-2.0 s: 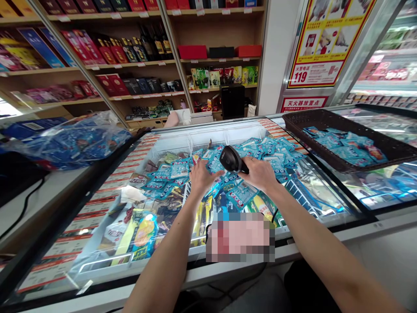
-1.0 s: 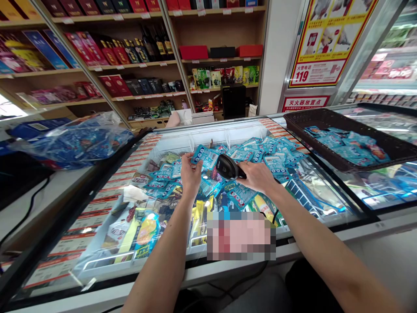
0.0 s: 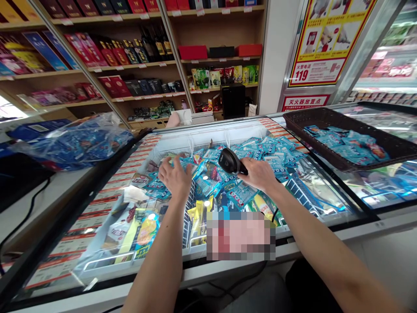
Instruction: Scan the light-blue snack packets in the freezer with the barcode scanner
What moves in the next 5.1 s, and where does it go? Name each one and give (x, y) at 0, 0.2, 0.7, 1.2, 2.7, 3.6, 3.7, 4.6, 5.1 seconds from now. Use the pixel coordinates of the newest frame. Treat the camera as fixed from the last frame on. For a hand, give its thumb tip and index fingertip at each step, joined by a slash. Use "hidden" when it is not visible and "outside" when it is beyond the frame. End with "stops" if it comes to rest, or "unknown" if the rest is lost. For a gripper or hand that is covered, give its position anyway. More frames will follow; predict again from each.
black handheld barcode scanner: (231, 162) (232, 162) (234, 160) (232, 162) (226, 172) (228, 166) (232, 160) (236, 158) (236, 158)
light-blue snack packet: hidden hidden hidden (207, 155) (197, 158) (191, 159) (184, 161) (177, 165) (177, 165)
left hand: (191, 166)/(182, 158) (197, 170)/(196, 165) (200, 168)/(201, 161) (207, 165)/(210, 155) (196, 159)/(192, 157) (190, 159)/(184, 154) (186, 160)/(177, 152) (213, 167)/(210, 163) (227, 174)/(220, 158)
right hand: (239, 173)/(242, 165) (240, 172)/(243, 165) (241, 171)/(244, 164) (240, 172)/(242, 165) (235, 180)/(236, 172) (237, 176)/(239, 167) (240, 172)/(243, 165) (243, 168)/(247, 162) (242, 168)/(247, 163)

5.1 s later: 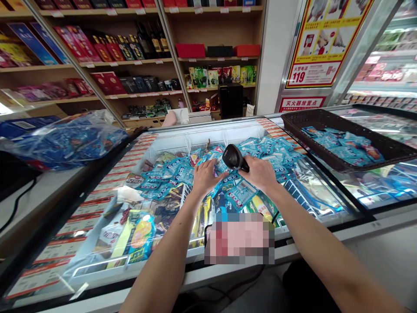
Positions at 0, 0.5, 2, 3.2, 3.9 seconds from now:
black handheld barcode scanner: (235, 158) (233, 159) (226, 166) (234, 157) (233, 158)
light-blue snack packet: (218, 167) (201, 159) (208, 159) (180, 164) (180, 164)
left hand: (226, 175)/(218, 158) (209, 164)/(197, 147) (201, 161)/(199, 153) (209, 168)/(206, 167) (215, 167)/(207, 162)
right hand: (241, 169)/(246, 163) (241, 170)/(244, 164) (235, 177)/(236, 167) (240, 168)/(245, 162) (240, 169)/(244, 162)

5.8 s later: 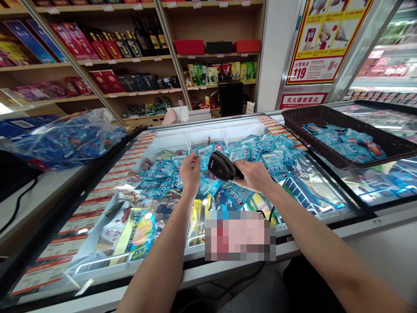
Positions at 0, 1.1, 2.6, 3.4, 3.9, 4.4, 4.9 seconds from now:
black handheld barcode scanner: (224, 167) (230, 159) (232, 157) (227, 163) stops
light-blue snack packet: hidden hidden (213, 163) (209, 155) stops
right hand: (234, 177)/(234, 167) (238, 170)/(240, 162) (239, 168)/(243, 162) (236, 175)/(238, 166) stops

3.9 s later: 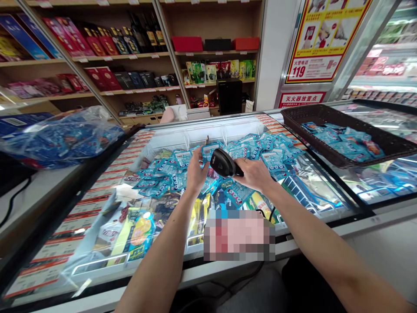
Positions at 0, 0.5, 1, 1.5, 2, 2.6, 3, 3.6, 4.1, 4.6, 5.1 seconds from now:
black handheld barcode scanner: (225, 163) (225, 164) (225, 163) (225, 163) (225, 163) (231, 159) (245, 154) (240, 157) stops
light-blue snack packet: (208, 154) (208, 154) (209, 154) (209, 154) (209, 154) (192, 159) (184, 159) hidden hidden hidden hidden
light-blue snack packet: hidden hidden hidden hidden hidden hidden hidden (222, 165) (217, 166) (209, 156) (211, 154)
left hand: (208, 163)/(203, 147) (208, 163)/(204, 147) (208, 164)/(205, 148) (208, 164)/(205, 148) (208, 164)/(204, 147) (190, 161)/(189, 153) (205, 160)/(205, 152) (225, 171)/(217, 161) (224, 174)/(212, 158) (210, 163)/(204, 153) (210, 162)/(205, 152)
right hand: (234, 174)/(236, 165) (234, 175)/(235, 165) (234, 175)/(236, 165) (234, 175)/(236, 165) (234, 174)/(235, 164) (240, 171)/(242, 162) (255, 166)/(256, 156) (248, 169)/(248, 159) stops

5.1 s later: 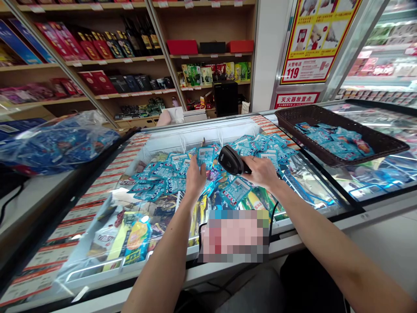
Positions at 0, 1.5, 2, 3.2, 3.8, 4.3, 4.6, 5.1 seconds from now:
light-blue snack packet: (205, 156) (211, 158) (211, 158) (190, 156) (185, 160) stops
light-blue snack packet: (235, 191) (235, 191) (235, 191) (235, 191) (235, 191) (235, 191) (236, 187) (224, 176)
left hand: (205, 164)/(199, 155) (212, 165)/(205, 156) (212, 165)/(204, 155) (194, 164)/(183, 156) (201, 164)/(195, 157) (235, 186)/(226, 182) (237, 197)/(229, 184) (227, 183)/(221, 171)

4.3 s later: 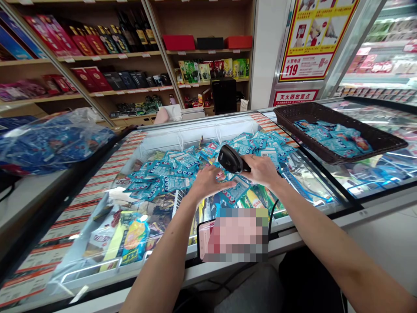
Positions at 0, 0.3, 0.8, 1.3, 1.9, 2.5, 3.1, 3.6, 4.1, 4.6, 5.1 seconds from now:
black handheld barcode scanner: (233, 160) (232, 160) (233, 160) (233, 159) (231, 163) (231, 164) (235, 157) (238, 153) stops
light-blue snack packet: (235, 187) (234, 185) (222, 174) (211, 166) (210, 158) (210, 160) (198, 158) (193, 156) hidden hidden hidden
light-blue snack packet: hidden hidden hidden hidden hidden hidden hidden hidden (214, 161) (213, 162) (207, 167)
left hand: (233, 185)/(224, 180) (235, 196)/(227, 182) (225, 182)/(219, 169) (216, 169)/(210, 159) (213, 165)/(208, 155) (213, 166)/(209, 155) (202, 161)/(192, 154) (208, 168)/(212, 162) (218, 171)/(222, 165) (216, 168)/(219, 160) (203, 161)/(206, 158)
right hand: (240, 170)/(242, 160) (240, 171)/(242, 161) (242, 170)/(242, 161) (242, 170)/(243, 160) (241, 171)/(241, 162) (240, 172)/(240, 163) (243, 168)/(244, 159) (245, 163)/(247, 156) stops

